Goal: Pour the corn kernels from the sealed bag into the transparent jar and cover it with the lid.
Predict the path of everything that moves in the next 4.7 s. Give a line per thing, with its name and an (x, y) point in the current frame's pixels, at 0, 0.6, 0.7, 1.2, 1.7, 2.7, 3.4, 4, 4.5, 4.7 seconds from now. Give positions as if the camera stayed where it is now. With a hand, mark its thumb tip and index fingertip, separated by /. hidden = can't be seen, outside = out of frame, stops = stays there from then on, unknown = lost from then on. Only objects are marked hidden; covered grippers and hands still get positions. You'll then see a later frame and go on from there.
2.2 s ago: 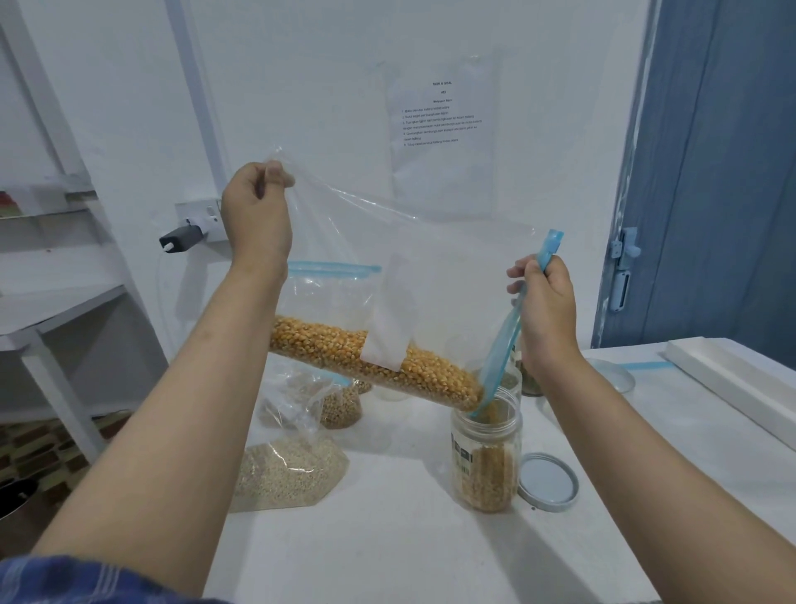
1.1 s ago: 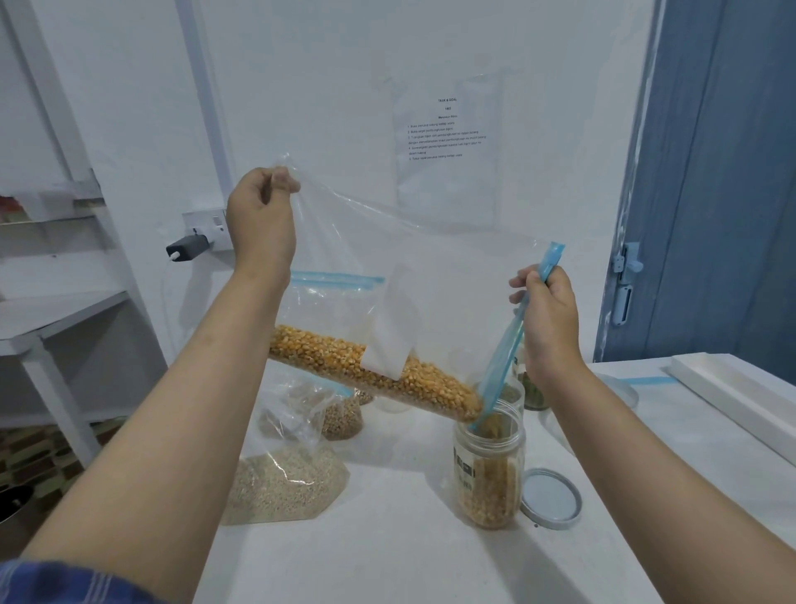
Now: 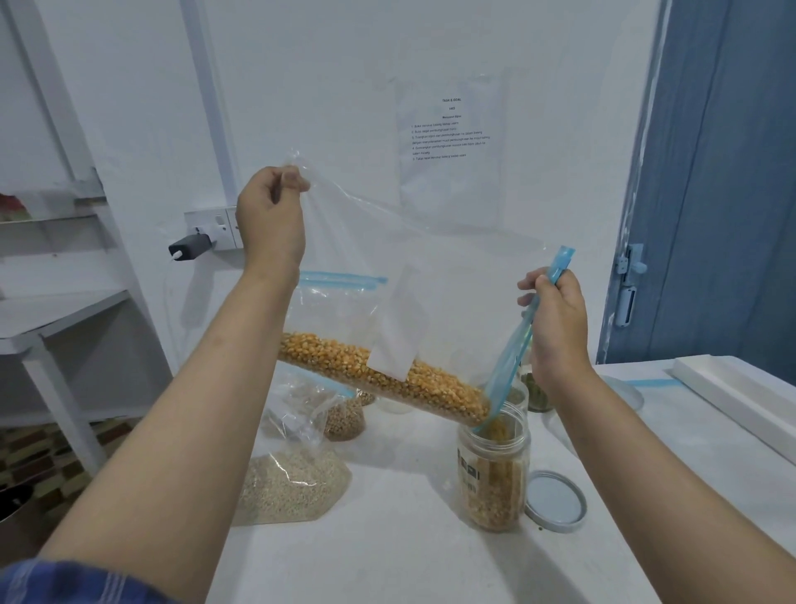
left hand: (289, 175)/(306, 183) (292, 172)/(308, 183) (292, 171)/(308, 182) (292, 167)/(309, 180) (293, 167)/(309, 178) (294, 177)/(306, 199) (298, 175)/(310, 197) stops
right hand: (542, 282)/(530, 277) (543, 282)/(531, 278) (542, 282)/(531, 277) (545, 281)/(533, 275) (548, 281)/(536, 274) (550, 283)/(536, 276) (549, 286)/(536, 281) (556, 293)/(541, 290) (552, 306)/(539, 301) (553, 291)/(536, 293)

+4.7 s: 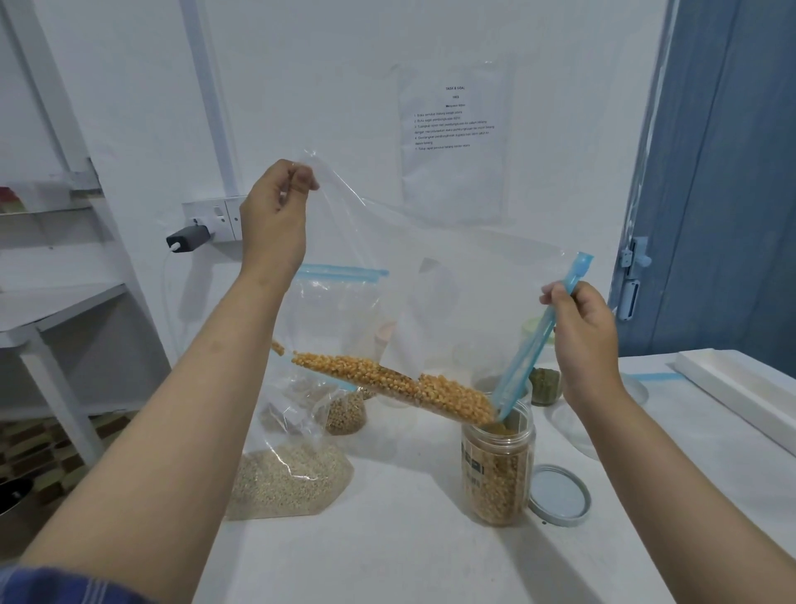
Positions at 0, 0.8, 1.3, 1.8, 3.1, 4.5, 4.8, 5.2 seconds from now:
left hand: (304, 164)/(316, 187) (303, 167)/(316, 190) (306, 167)/(318, 190) (304, 167)/(316, 190) (299, 168)/(313, 191) (314, 223)/(311, 229) (316, 218)/(310, 222) (318, 215)/(315, 218)

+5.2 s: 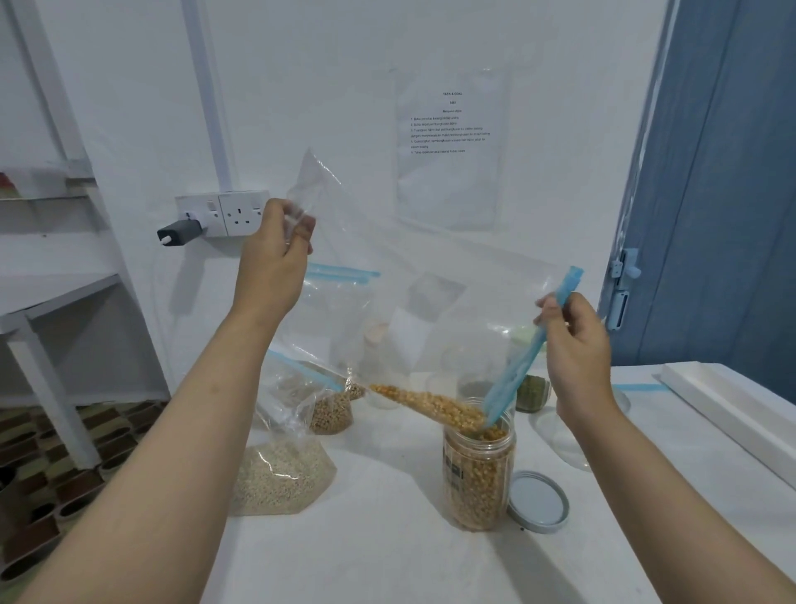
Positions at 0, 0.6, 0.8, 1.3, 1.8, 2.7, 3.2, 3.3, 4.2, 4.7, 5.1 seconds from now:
clear zip bag with blue seal: (409, 314) (413, 314) (411, 314) (404, 331) (408, 320) (454, 293) (451, 296) (448, 294) (458, 301) (478, 301) (485, 302)
left hand: (306, 215)/(304, 218) (320, 211)/(315, 220) (320, 211)/(317, 218) (310, 305)/(303, 247) (305, 295)/(275, 291) (397, 315)/(391, 309) (395, 309)/(389, 302) (395, 309)/(389, 301) (406, 311)/(396, 308) (456, 374)/(459, 370) (467, 363)/(466, 357)
right hand: (556, 295)/(541, 299) (549, 298)/(533, 303) (548, 301)/(534, 304) (556, 313)/(540, 321) (561, 315)/(544, 323) (587, 335)/(574, 339) (580, 331)/(567, 332) (577, 330)/(564, 330) (581, 339)/(569, 342) (592, 360)/(583, 362) (599, 359)/(592, 363)

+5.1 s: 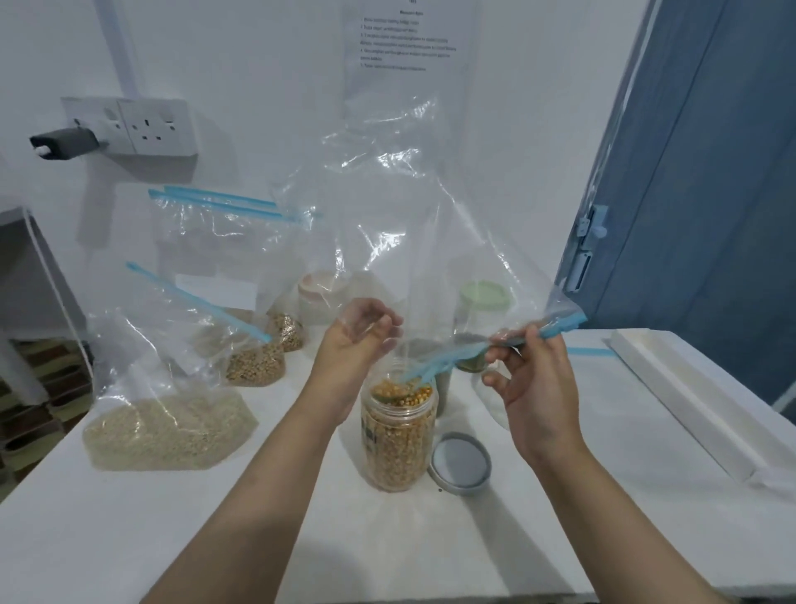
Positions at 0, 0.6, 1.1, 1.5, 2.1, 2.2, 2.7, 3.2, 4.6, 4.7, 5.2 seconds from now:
clear zip bag with blue seal: (413, 252) (419, 255) (414, 246) (367, 299) (338, 338) (334, 338) (293, 321) (217, 317) (598, 414) (644, 411) (675, 423)
left hand: (389, 320)/(388, 314) (403, 313)/(401, 305) (359, 308)/(361, 299) (271, 307)/(264, 302) (328, 276)/(346, 214) (335, 282)/(358, 256) (244, 266)/(239, 272) (171, 286)/(147, 305) (560, 336)/(526, 283) (596, 334)/(552, 283) (616, 382)/(599, 366)
right hand: (532, 324)/(523, 328) (531, 319)/(524, 326) (518, 294)/(510, 298) (462, 259)/(449, 263) (412, 265)/(416, 279) (410, 262)/(411, 276) (393, 253)/(388, 229) (280, 298)/(272, 312) (710, 372)/(721, 318) (751, 368)/(761, 316) (755, 387)/(746, 350)

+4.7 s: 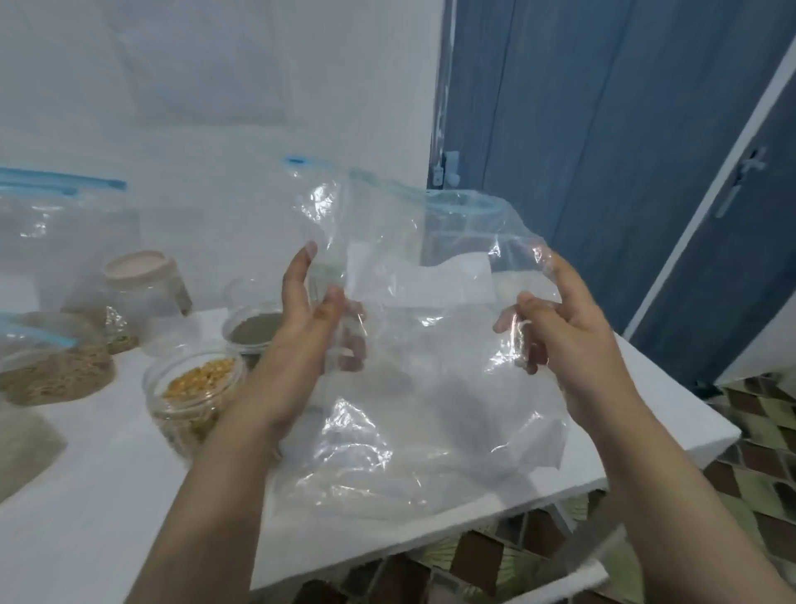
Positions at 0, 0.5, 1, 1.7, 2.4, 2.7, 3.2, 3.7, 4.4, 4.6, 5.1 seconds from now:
clear zip bag with blue seal: (423, 355) (497, 361) (488, 362) (497, 355) (508, 355) (505, 353) (506, 352) (502, 358) (497, 356) stops
long white box: (526, 323) (526, 323) (526, 323) (526, 323) (526, 323) (526, 323) (536, 335) (549, 320) (502, 337) (504, 345) (529, 344)
left hand: (345, 281)/(316, 231) (454, 327)/(443, 314) (448, 358)/(452, 362) (446, 366)/(421, 368) (460, 405)/(454, 394) (458, 403)/(452, 391) (461, 396)/(444, 386) (460, 410)/(460, 400) (482, 393)/(470, 371) (483, 398)/(471, 371) (466, 399)/(457, 395)
right hand: (525, 295)/(528, 241) (572, 311)/(567, 278) (555, 339)/(567, 316) (591, 360)/(567, 339) (593, 378)/(588, 352) (603, 376)/(596, 362) (610, 360)/(603, 343) (647, 341)/(622, 331) (588, 351)/(554, 341) (586, 357)/(559, 344) (593, 373)/(575, 371)

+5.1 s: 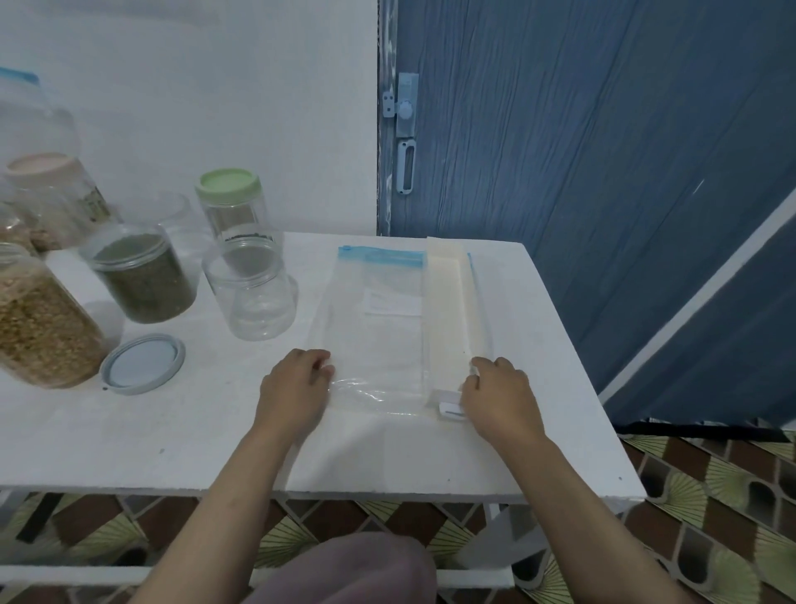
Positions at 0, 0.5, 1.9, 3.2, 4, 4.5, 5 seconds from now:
clear zip bag with blue seal: (398, 328) (388, 332) (370, 335) stops
round grey-blue jar lid: (142, 364) (142, 364) hidden outside outside outside (8, 275)
transparent labelled corn jar: (41, 320) (41, 320) (41, 320) (75, 321) (83, 335) (89, 335) (118, 333)
left hand: (325, 366)/(326, 359) (302, 366)/(315, 346) (81, 310)/(97, 280) outside outside outside outside/(53, 270)
right hand: (483, 374)/(476, 366) (492, 400)/(477, 406) (224, 313)/(206, 296) (8, 282)/outside outside outside/(13, 252) (16, 282)/(50, 286)

